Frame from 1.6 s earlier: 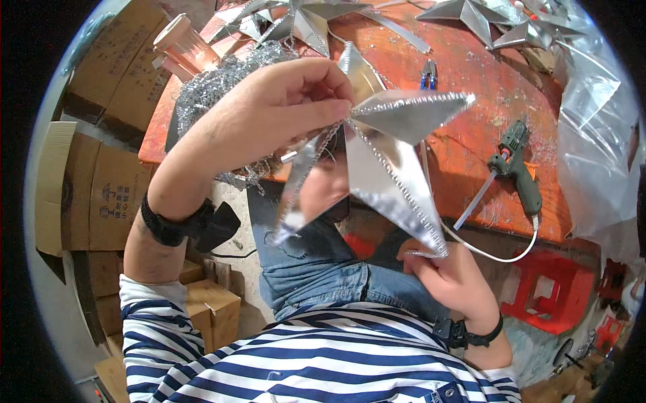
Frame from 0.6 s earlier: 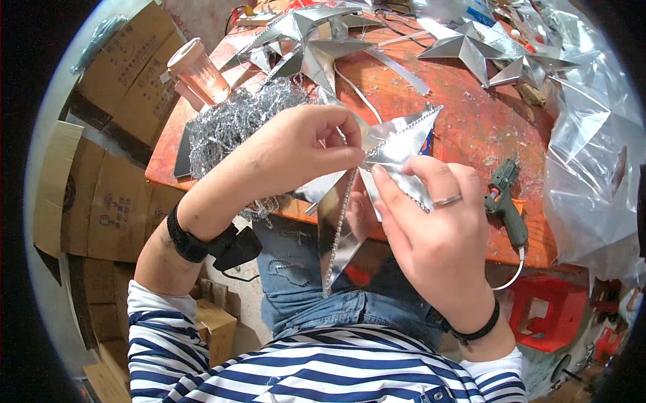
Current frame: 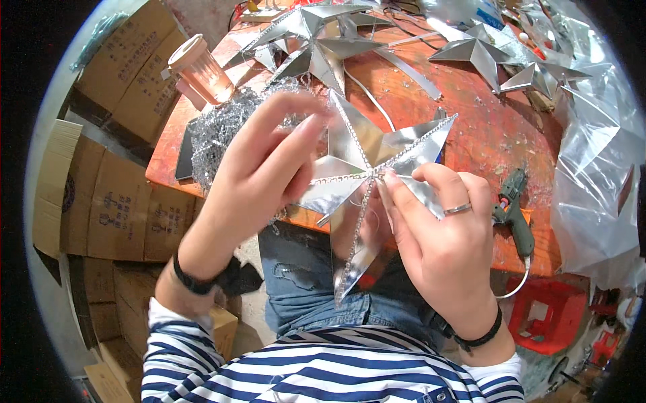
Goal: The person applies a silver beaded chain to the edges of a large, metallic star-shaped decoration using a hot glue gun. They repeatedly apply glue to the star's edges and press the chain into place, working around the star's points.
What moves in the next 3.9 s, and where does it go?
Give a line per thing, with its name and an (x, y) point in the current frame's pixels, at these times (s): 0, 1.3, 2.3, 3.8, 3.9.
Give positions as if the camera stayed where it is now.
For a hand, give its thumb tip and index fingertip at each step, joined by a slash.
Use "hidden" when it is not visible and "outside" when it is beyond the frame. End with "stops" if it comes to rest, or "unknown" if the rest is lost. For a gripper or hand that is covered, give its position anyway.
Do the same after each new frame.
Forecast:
silver star with beaded trim: (371, 174) (369, 171) outside (298, 16) (298, 16)
left hand: (318, 134)/(332, 135) (351, 247)/(360, 248) (254, 22)/(298, 51) (206, 249)/(230, 249) (215, 251)/(238, 250)
right hand: (404, 209)/(402, 182) (297, 244)/(286, 199) (538, 293)/(538, 289) (547, 81)/(538, 91) (545, 84)/(539, 91)

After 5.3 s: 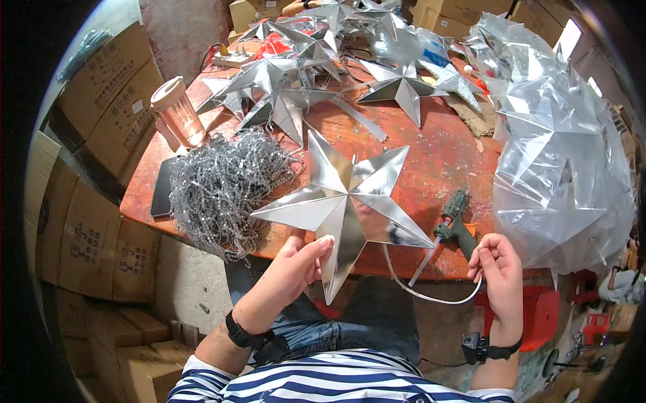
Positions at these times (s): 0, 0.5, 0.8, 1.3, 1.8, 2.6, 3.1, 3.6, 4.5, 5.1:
dark green hot glue gun: (455, 222) (455, 222) (457, 223) (475, 216) (421, 229) (413, 220) (418, 247) (419, 278) (411, 324) (484, 274)
left hand: (324, 237)/(321, 243) (317, 238)/(330, 238) (263, 244)/(282, 247) (296, 231)/(283, 206) (285, 234)/(262, 209) (280, 235)/(263, 213) (279, 235)/(263, 212) (279, 234)/(262, 213) (276, 232)/(262, 212) (293, 251)/(274, 234)
right hand: (485, 246)/(480, 248) (479, 274)/(481, 275) (472, 256)/(486, 230) (468, 241)/(477, 220) (432, 304)/(433, 225) (438, 286)/(433, 222) (433, 275)/(438, 244) (434, 280)/(434, 264) (432, 318)/(431, 303) (496, 324)/(482, 275)

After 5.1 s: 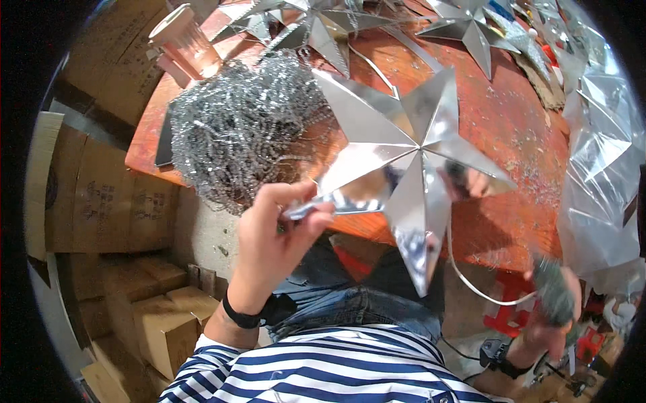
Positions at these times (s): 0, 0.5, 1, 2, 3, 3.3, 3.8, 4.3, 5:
dark green hot glue gun: (552, 290) (519, 219) stops
silver beaded chain strand: hidden hidden hidden (470, 300) (405, 227) (469, 204) (469, 195) (460, 196) (449, 199)
left hand: (329, 216)/(305, 191) (256, 206)/(246, 208) (285, 281)/(281, 273) (447, 257)/(447, 234) (384, 128)/(382, 133) (410, 147)/(403, 141) (413, 136)/(402, 127) (409, 135)/(401, 128) (407, 133)/(397, 131)
right hand: (541, 347)/(540, 280) (527, 242)/(537, 221) (459, 336)/(450, 335) (493, 336)/(479, 280) (424, 305)/(421, 297) (508, 256)/(494, 269) (514, 241)/(501, 252) (509, 238)/(500, 246) (489, 248)/(488, 258)

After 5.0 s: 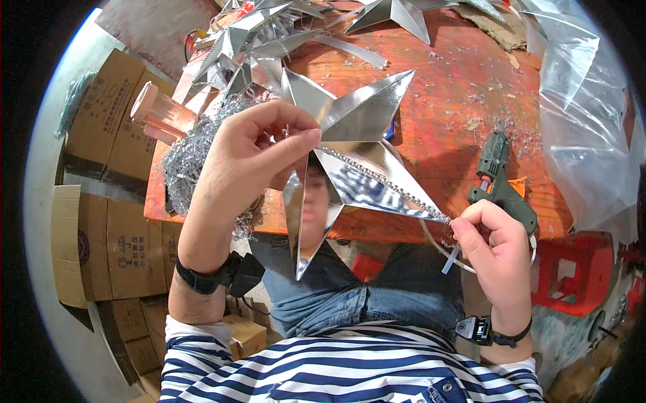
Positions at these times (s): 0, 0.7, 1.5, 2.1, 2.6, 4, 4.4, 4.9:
large shiny silver star: (323, 149) (323, 149) (316, 144) (318, 142) (328, 143) (356, 152) (352, 145) (344, 142)
dark green hot glue gun: (497, 179) (497, 179) (497, 179) (500, 183) (622, 180) (446, 227) (456, 280) (442, 296)
silver beaded chain strand: (384, 181) (383, 181) (380, 176) (386, 178) (397, 155) (406, 163) (405, 159) (397, 156)
left hand: (313, 135)/(310, 136) (316, 134)/(313, 134) (304, 124)/(316, 120) (237, 215)/(239, 196) (319, 268)/(319, 254) (297, 237)/(298, 221) (292, 239)/(298, 243) (289, 231)/(283, 233)
right hand: (456, 221)/(461, 234) (453, 224)/(458, 234) (450, 220)/(451, 229) (509, 211)/(519, 174) (591, 210)/(602, 169) (456, 254)/(477, 211) (469, 342)/(477, 244) (461, 376)/(466, 264)

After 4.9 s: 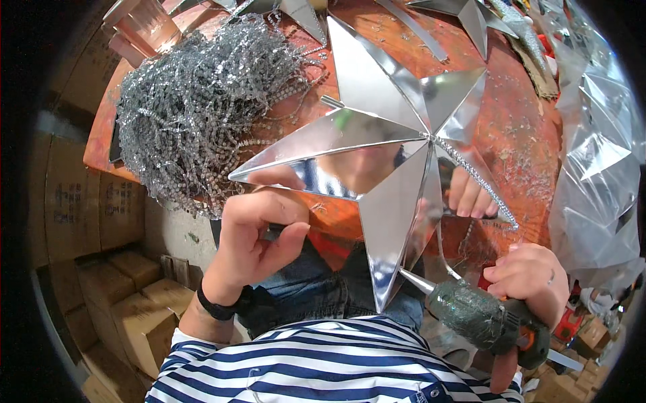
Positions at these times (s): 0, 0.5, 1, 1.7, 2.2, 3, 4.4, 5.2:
large shiny silver star: (430, 138) (426, 130) (423, 121) (423, 121) (423, 121) (423, 121) (426, 131) (448, 167)
dark green hot glue gun: (482, 320) (455, 346) (543, 269) (447, 344) (442, 353) (509, 230) stops
silver beaded chain strand: (477, 178) (474, 178) (475, 174) (475, 174) (475, 174) (475, 174) (476, 174) (492, 169)
silver beaded chain strand: hidden hidden hidden hidden hidden hidden (388, 320) (531, 358)
left hand: (303, 223)/(299, 227) (296, 216)/(317, 213) (281, 245)/(295, 238) (291, 255)/(273, 235) (306, 263)/(301, 237) (315, 274)/(315, 260) (276, 243)/(241, 180) (429, 379)/(410, 368)
right hand: (476, 382)/(496, 291) (471, 321)/(470, 313) (533, 318)/(538, 254) (432, 399)/(465, 316) (448, 367)/(461, 325) (477, 301)/(487, 297) (403, 329)/(406, 323) (544, 365)/(530, 344)

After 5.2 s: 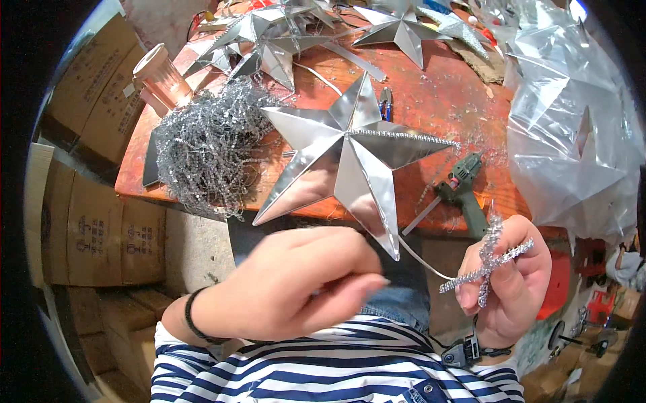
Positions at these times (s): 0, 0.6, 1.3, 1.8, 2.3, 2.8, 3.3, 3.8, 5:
silver beaded chain strand: (489, 264) (502, 282) (486, 272) (467, 256) (450, 264) (430, 251) (436, 242) (429, 257) (378, 196)
left hand: (376, 289)/(357, 280) (392, 303)/(408, 291) (405, 274)/(408, 267) (379, 232)/(378, 234) (385, 256)/(368, 260) (369, 227)/(362, 232) (361, 219)/(363, 224) (366, 227)/(345, 240) (345, 119)/(322, 130)
right hand: (503, 262)/(486, 256) (519, 280)/(501, 263) (501, 283)/(483, 260) (511, 293)/(502, 281) (533, 250)/(508, 256) (474, 283)/(476, 271) (494, 264)/(495, 260) (489, 269)/(490, 261) (417, 267)/(420, 269)

